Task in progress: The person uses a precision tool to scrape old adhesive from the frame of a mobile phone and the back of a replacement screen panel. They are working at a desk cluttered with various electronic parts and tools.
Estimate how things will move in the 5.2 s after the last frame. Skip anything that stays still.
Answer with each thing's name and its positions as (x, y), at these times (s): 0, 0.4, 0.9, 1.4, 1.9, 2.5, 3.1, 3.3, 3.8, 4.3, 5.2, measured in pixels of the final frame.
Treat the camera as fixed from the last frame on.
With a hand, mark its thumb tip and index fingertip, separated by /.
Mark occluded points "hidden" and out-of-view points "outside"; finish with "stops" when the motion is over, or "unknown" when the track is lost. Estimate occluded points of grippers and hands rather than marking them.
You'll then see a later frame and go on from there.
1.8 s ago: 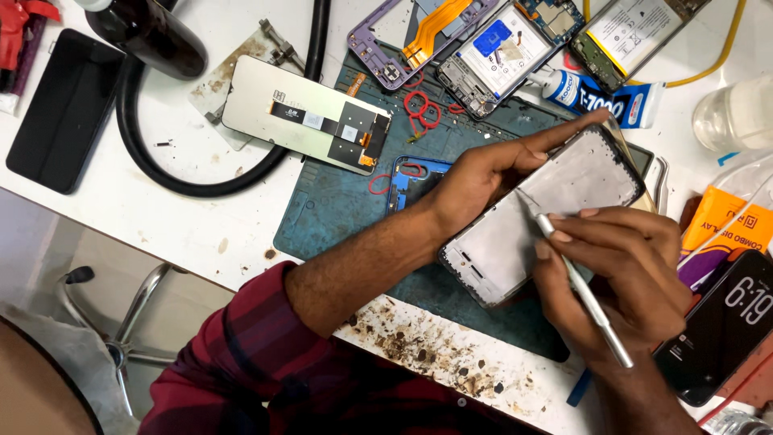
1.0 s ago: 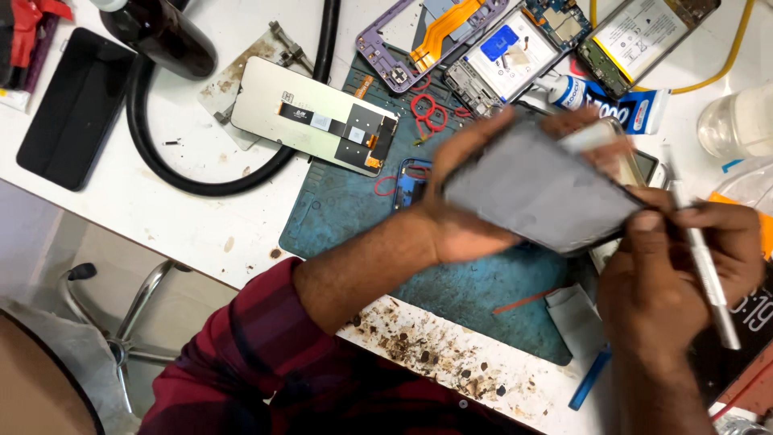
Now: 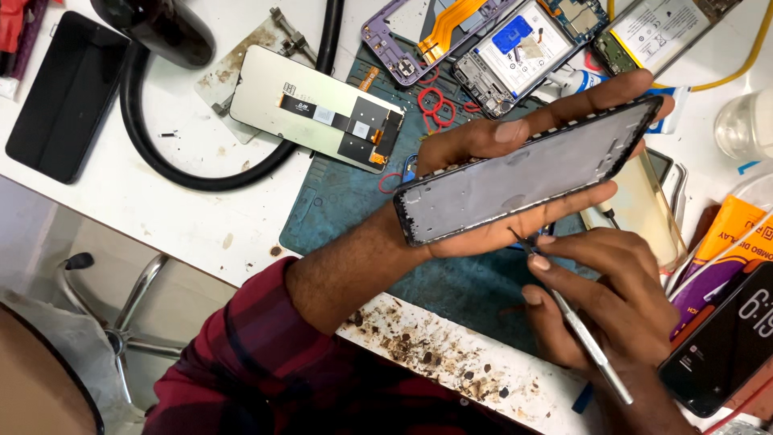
grey phone frame with black rim: (525, 173) (523, 168) (536, 184) (547, 185) (548, 194) (543, 192) (545, 190) (544, 189) (538, 197) (539, 189) (544, 188)
silver precision craft knife: (574, 320) (550, 320) (582, 320) (571, 311) (575, 314) (596, 297) (609, 302) (623, 296) (598, 307) (617, 296) (632, 292)
left hand: (505, 137)/(597, 107) (518, 139)/(598, 100) (522, 170)/(606, 124) (542, 195)/(611, 132) (544, 205)/(613, 137) (540, 199)/(612, 134) (534, 201)/(615, 138) (528, 201)/(617, 138) (530, 200)/(617, 136) (528, 196)/(613, 140) (531, 193)/(616, 142)
right hand: (528, 274)/(540, 256) (518, 284)/(508, 265) (537, 294)/(555, 285) (521, 281)/(543, 271) (524, 282)/(544, 274) (551, 260)/(565, 260) (565, 261)/(582, 258) (566, 249)/(585, 251) (553, 280)/(567, 273) (571, 252)/(588, 250) (588, 250)/(609, 250)

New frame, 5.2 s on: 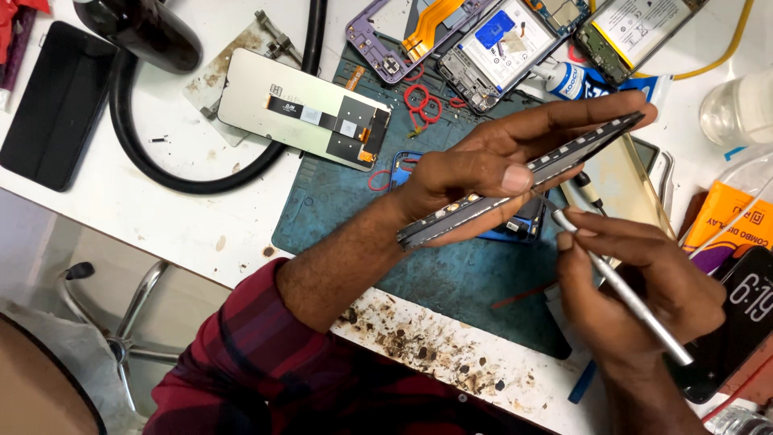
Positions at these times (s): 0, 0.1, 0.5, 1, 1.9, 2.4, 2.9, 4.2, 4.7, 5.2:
grey phone frame with black rim: (522, 181) (518, 184) (517, 180) (511, 174) (520, 215) (542, 127) (505, 147) (544, 205) (545, 208) (547, 215)
silver precision craft knife: (614, 280) (597, 289) (590, 281) (522, 322) (700, 253) (646, 237) (650, 243) (542, 324) (539, 324) (535, 322)
left hand: (509, 186)/(590, 134) (508, 185)/(590, 132) (504, 187)/(583, 124) (509, 171)/(578, 104) (545, 175)/(595, 152) (443, 74)/(580, 73) (408, 76)/(569, 101) (540, 146)/(591, 193) (542, 145)/(590, 189) (540, 154)/(577, 182)
right hand: (570, 241)/(590, 240) (551, 250)/(567, 245) (552, 244)/(573, 245) (480, 290)/(500, 288) (636, 213)/(660, 196) (599, 217)/(621, 199) (639, 236)/(636, 195) (490, 292)/(506, 292) (489, 293)/(502, 292) (488, 297)/(497, 286)

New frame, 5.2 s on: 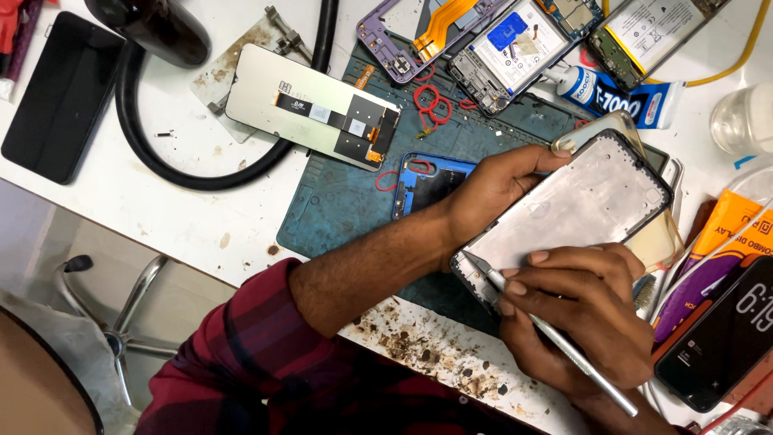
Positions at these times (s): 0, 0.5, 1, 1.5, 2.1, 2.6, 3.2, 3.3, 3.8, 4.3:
grey phone frame with black rim: (562, 220) (559, 226) (561, 225) (562, 223) (572, 179) (570, 122) (539, 128) (541, 128) (573, 144) (541, 136)
silver precision craft knife: (550, 332) (545, 341) (573, 320) (573, 313) (632, 306) (622, 284) (548, 306) (547, 306) (550, 315) (545, 315)
left hand: (556, 158)/(595, 188) (554, 159)/(592, 193) (555, 158)/(597, 194) (551, 153)/(594, 186) (542, 118)/(607, 149) (490, 85)/(611, 110) (474, 105)/(620, 112) (475, 114)/(615, 109) (493, 129)/(622, 120) (486, 113)/(609, 106)
right hand: (500, 304)/(512, 294) (501, 305)/(509, 300) (522, 286)/(534, 274) (525, 279)/(538, 268) (589, 268)/(608, 273) (597, 267)/(613, 261) (530, 281)/(541, 259) (529, 282)/(538, 258) (527, 288)/(538, 265) (524, 285)/(530, 264)

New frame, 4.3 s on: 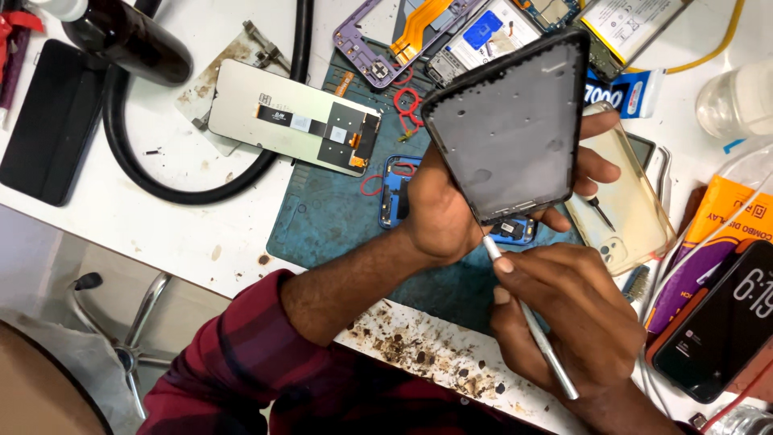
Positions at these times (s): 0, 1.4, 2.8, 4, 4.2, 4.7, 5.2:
grey phone frame with black rim: (511, 130) (467, 95) (525, 130) (493, 107) (477, 93) (486, 93) (522, 127)
silver precision craft knife: (525, 308) (542, 319) (557, 272) (590, 277) (571, 290) (498, 337) (582, 304)
left hand: (453, 111)/(577, 97) (392, 73)/(533, 73) (489, 134)/(574, 88) (394, 75)/(559, 75) (367, 62)/(544, 45) (377, 55)/(570, 51) (454, 61)/(572, 99)
right hand: (505, 280)/(507, 258) (518, 287)/(521, 270) (524, 248)/(546, 241) (564, 251)/(577, 248) (544, 263)/(545, 257) (436, 346)/(458, 315) (559, 271)/(587, 260)

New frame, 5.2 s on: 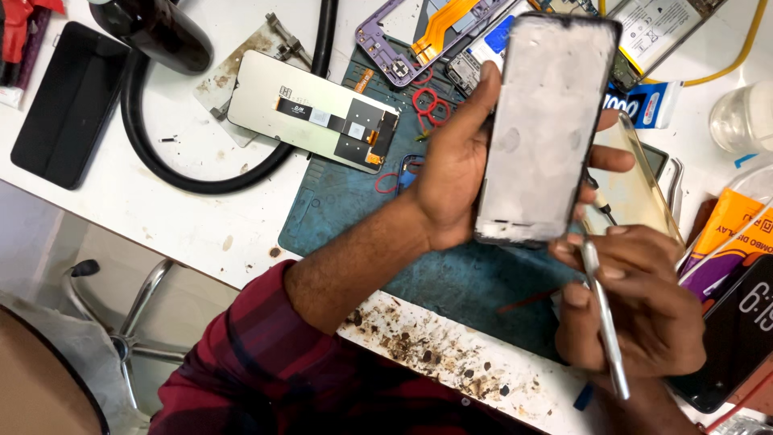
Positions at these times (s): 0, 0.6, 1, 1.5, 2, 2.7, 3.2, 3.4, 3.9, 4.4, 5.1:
grey phone frame with black rim: (546, 130) (575, 218) (584, 217) (585, 217) (583, 219) (579, 217) (580, 217) (579, 219) (575, 234) (585, 153) (562, 177)
silver precision craft knife: (603, 308) (571, 301) (561, 298) (559, 310) (565, 310) (582, 300) (586, 294) (603, 287) (706, 243) (703, 256) (743, 241)
left hand: (483, 62)/(598, 104) (569, 161)/(608, 204) (568, 162)/(603, 204) (565, 164)/(604, 203) (565, 162)/(604, 203) (561, 162)/(600, 201) (563, 161)/(603, 197) (559, 158)/(605, 214) (574, 171)/(623, 239) (522, 101)/(613, 141) (535, 125)/(641, 157)
right hand: (580, 275)/(609, 265) (540, 280)/(562, 261) (534, 269)/(556, 274) (534, 284)/(553, 285) (536, 280)/(557, 286) (550, 263)/(570, 269) (561, 257)/(581, 262) (582, 256)/(599, 262) (693, 225)/(700, 222) (739, 267)/(702, 218) (681, 226)/(730, 224)

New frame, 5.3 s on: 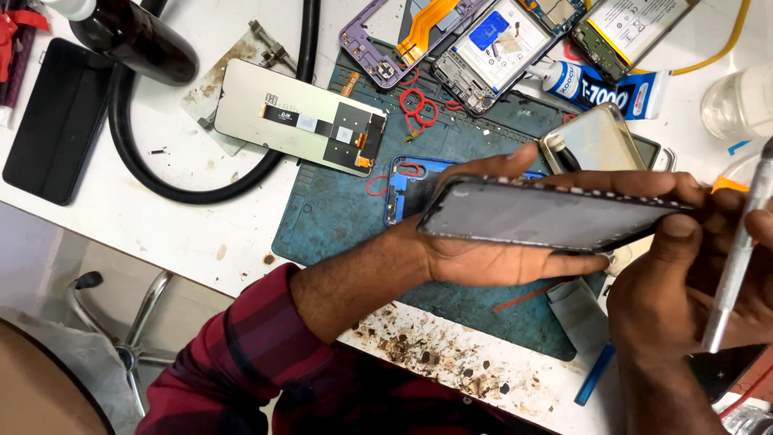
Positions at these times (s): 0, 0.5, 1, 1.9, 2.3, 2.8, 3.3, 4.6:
grey phone frame with black rim: (550, 214) (516, 177) (533, 185) (523, 173) (516, 172) (514, 179) (520, 167) (510, 170)
silver precision craft knife: (740, 242) (553, 318) (508, 324) (502, 331) (512, 327) (504, 335) (544, 297) (593, 262)
left hand: (522, 139)/(610, 190) (484, 127)/(562, 138) (527, 163)/(564, 154) (517, 147)/(574, 117) (520, 149)/(575, 113) (524, 153)/(576, 109) (520, 163)/(576, 114) (507, 172)/(576, 115)
right hand: (675, 222)/(729, 214) (531, 300)/(553, 283) (475, 313)/(489, 293) (474, 316)/(489, 300) (481, 312)/(492, 298) (478, 317)/(487, 307) (515, 279)/(524, 266) (568, 241)/(578, 228)

